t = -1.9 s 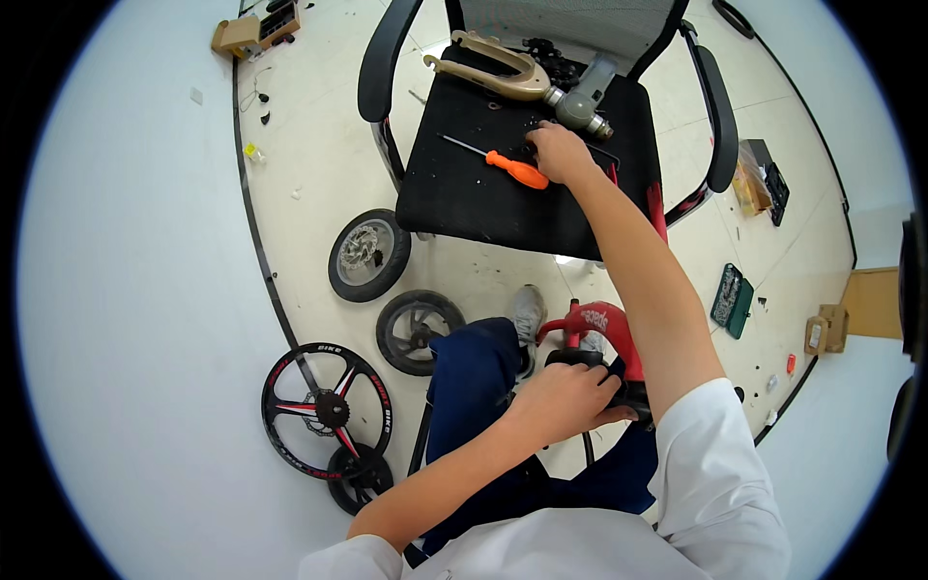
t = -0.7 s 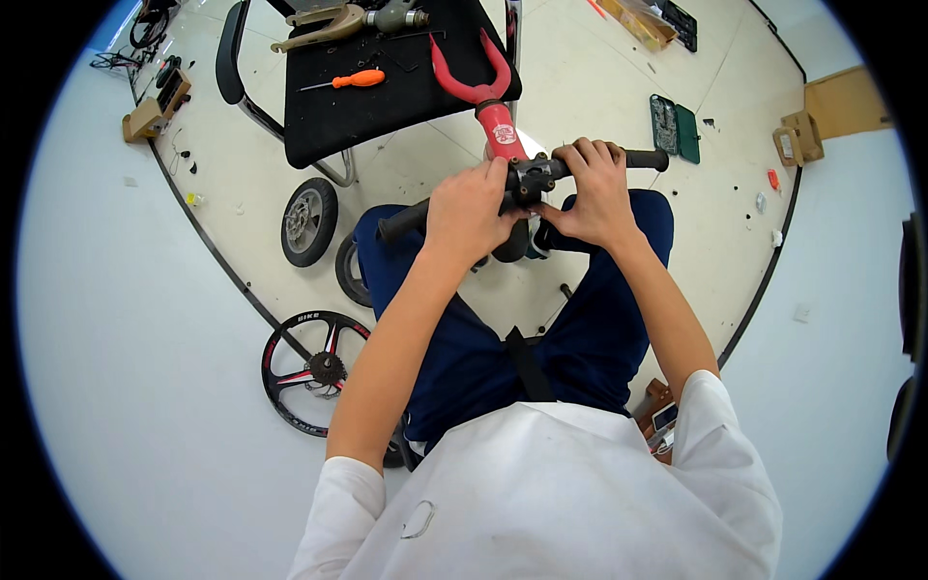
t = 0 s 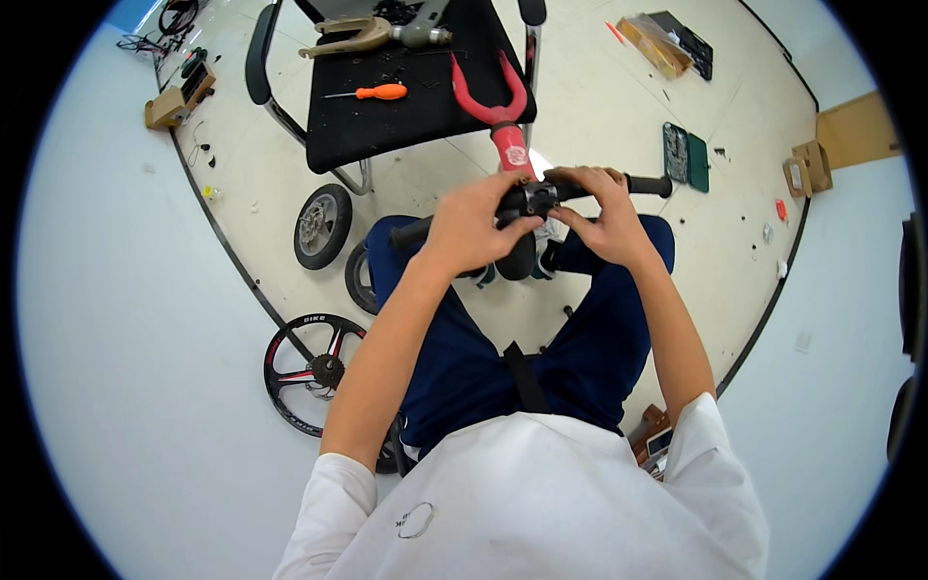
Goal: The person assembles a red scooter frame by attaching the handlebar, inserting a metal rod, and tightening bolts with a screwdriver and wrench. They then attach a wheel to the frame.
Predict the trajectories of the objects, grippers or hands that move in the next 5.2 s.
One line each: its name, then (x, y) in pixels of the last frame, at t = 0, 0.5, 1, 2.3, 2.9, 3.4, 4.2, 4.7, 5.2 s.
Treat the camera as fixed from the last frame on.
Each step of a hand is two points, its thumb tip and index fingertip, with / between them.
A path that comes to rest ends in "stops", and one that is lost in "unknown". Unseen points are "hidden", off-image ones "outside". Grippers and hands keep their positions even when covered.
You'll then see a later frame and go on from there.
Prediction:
red bike frame with handlebar and saddle: (515, 162) (509, 159) (481, 162) (467, 172) (468, 172) (468, 174) (477, 161) (469, 170) (485, 142)
small black hex key: (431, 88) (431, 88) (423, 81) (549, 171) (561, 165) (552, 173) (549, 157) stops
left hand: (534, 220)/(525, 180) (525, 189)/(525, 177) (531, 214)/(532, 197) (546, 185)/(546, 168) (553, 181)/(557, 170) (545, 184)/(552, 172) (544, 175)/(561, 168) (543, 184)/(551, 169) (543, 182)/(554, 165)
right hand: (557, 213)/(556, 176) (567, 214)/(558, 177) (420, 87)/(425, 77) (559, 157)/(565, 153) (616, 170)/(581, 153) (569, 144)/(572, 170) (598, 147)/(561, 137) (553, 131)/(580, 167) (566, 152)/(562, 157)

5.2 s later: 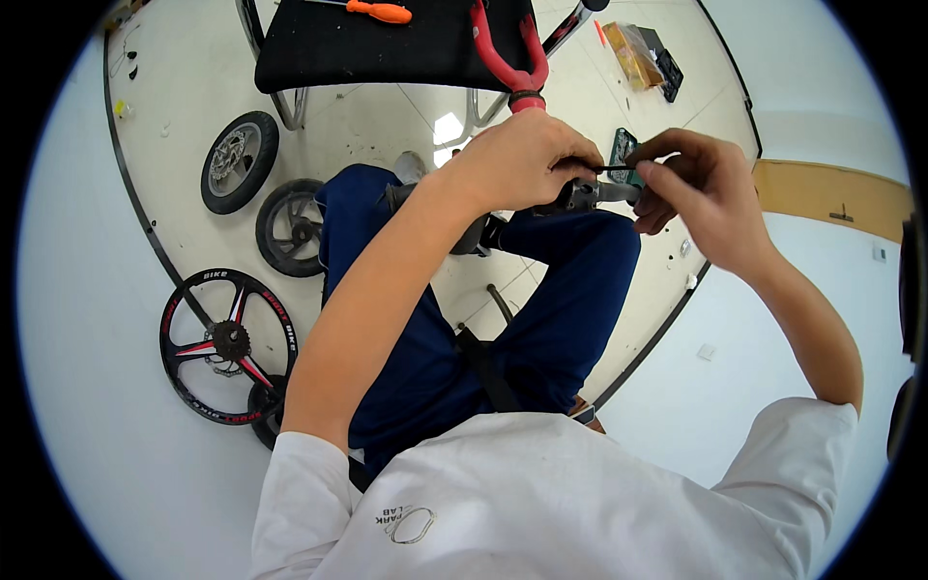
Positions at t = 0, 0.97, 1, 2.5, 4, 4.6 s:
red bike frame with handlebar and saddle: (522, 110) (460, 145) (460, 146) (492, 134) (506, 128) (498, 126)
small black hex key: (616, 168) (604, 170) (613, 177) (612, 169) (646, 156) outside
left hand: (579, 176)/(594, 163) (580, 181)/(596, 174) (575, 184)/(592, 178) (587, 180)/(592, 168) (564, 192)/(559, 169) (562, 223)/(556, 192)
right hand: (651, 169)/(633, 168) (658, 161)/(665, 173) (656, 163)/(664, 183) (652, 217)/(631, 171) (654, 162)/(657, 143) (501, 20)/(509, 12)

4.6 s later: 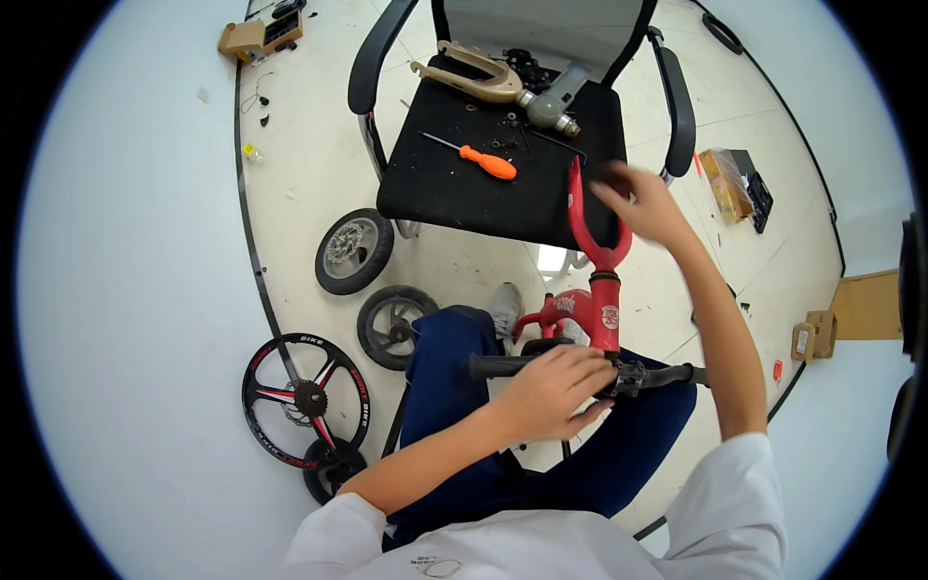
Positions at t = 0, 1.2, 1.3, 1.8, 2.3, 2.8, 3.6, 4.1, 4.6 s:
red bike frame with handlebar and saddle: (576, 307) (677, 364) (684, 364) (687, 385) (682, 350) (656, 345) (640, 334) (674, 347) (659, 354)
left hand: (610, 399)/(611, 374) (577, 387)/(579, 342) (555, 393)/(559, 362) (549, 380)/(541, 374) (553, 370)/(548, 365) (546, 361)/(538, 357) (589, 349)/(582, 338) (637, 369)/(652, 350) (631, 371)/(599, 375)
right hand: (597, 190)/(606, 177) (774, 429)/(774, 430) (776, 433)/(775, 437) (779, 419)/(776, 420) (751, 373)/(757, 395) (709, 364)/(715, 377) (685, 373)/(680, 380) (701, 391)/(694, 391) (698, 393)/(693, 394)

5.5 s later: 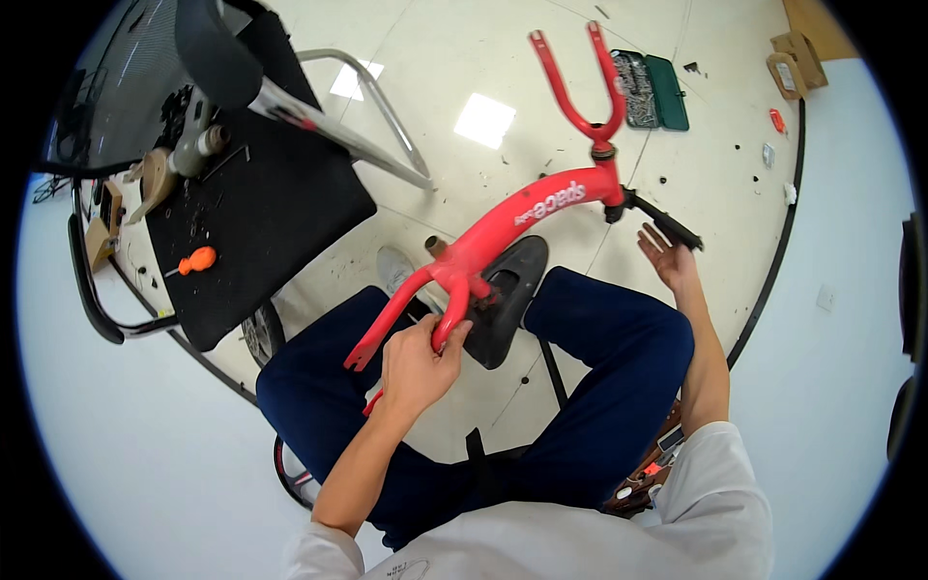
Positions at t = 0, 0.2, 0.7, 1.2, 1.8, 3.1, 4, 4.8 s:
red bike frame with handlebar and saddle: (525, 210) (511, 204) (543, 245) (571, 264) (559, 282) (503, 220) (516, 241) (517, 249)
left hand: (464, 328)/(446, 331) (465, 319)/(448, 323) (504, 339)/(482, 333) (516, 354)/(492, 348) (470, 315)/(446, 336) (439, 312)/(430, 350) (464, 322)/(460, 359) (472, 322)/(473, 357)
right hand: (674, 225)/(655, 220) (673, 222)/(652, 220) (626, 240)/(614, 242) (530, 274)/(523, 283) (524, 292)/(523, 298) (498, 273)/(493, 275) (502, 304)/(512, 289) (546, 266)/(538, 268)

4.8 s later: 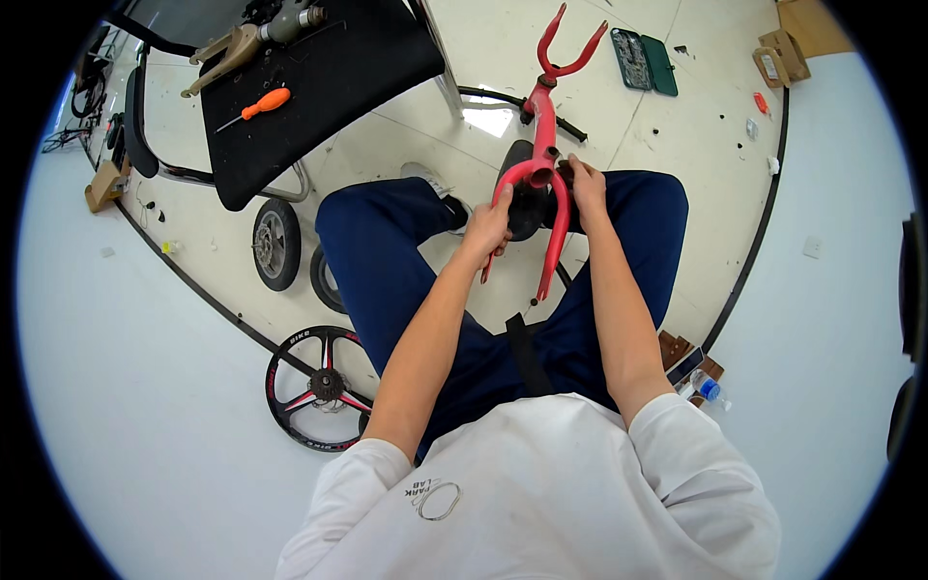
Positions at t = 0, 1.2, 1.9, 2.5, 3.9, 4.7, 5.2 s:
red bike frame with handlebar and saddle: (545, 133) (576, 110) (577, 102) (574, 96) stops
left hand: (508, 184)/(504, 224) (570, 103)/(563, 106) (570, 90)/(565, 95) (560, 83)/(564, 91) (554, 83)/(552, 89) (565, 82)/(562, 89) (563, 79)/(575, 85)
right hand: (567, 156)/(558, 163) (537, 171)/(538, 166) (538, 171)/(530, 168) (542, 166)/(555, 163) (538, 144)/(544, 130) (518, 174)/(537, 170) (521, 172)/(545, 175)

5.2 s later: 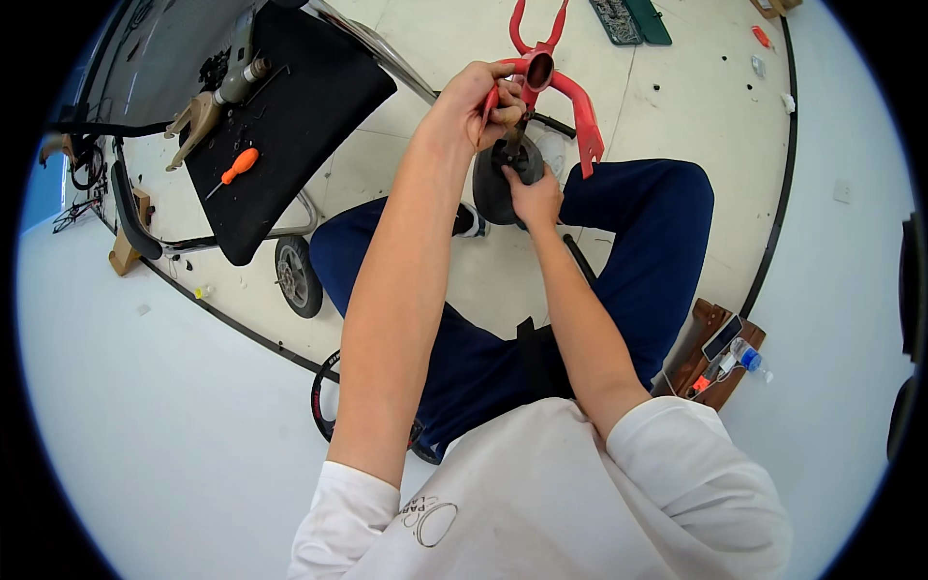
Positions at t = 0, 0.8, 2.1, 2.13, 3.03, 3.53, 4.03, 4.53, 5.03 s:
red bike frame with handlebar and saddle: (538, 74) (511, 85) (437, 75) (438, 72) (500, 36) (518, 18) stops
small metal wrench: hidden hidden (281, 37) (279, 36) (683, 89) (527, 79) stops
left hand: (513, 66)/(530, 69) (526, 59)/(523, 73) (506, 46)/(524, 42) (506, 46)/(524, 41) (483, 22)/(484, 37) (469, 1)/(481, 21) (464, 1)/(474, 23) (474, 3)/(474, 25) (472, 3)/(479, 26)
right hand: (507, 169)/(536, 163) (550, 203)/(552, 205) (281, 43)/(279, 36) (282, 44)/(280, 37) (684, 84)/(684, 75) (539, 78)/(538, 77) (529, 73)/(529, 81) (530, 74)/(525, 87) (528, 72)/(521, 89)

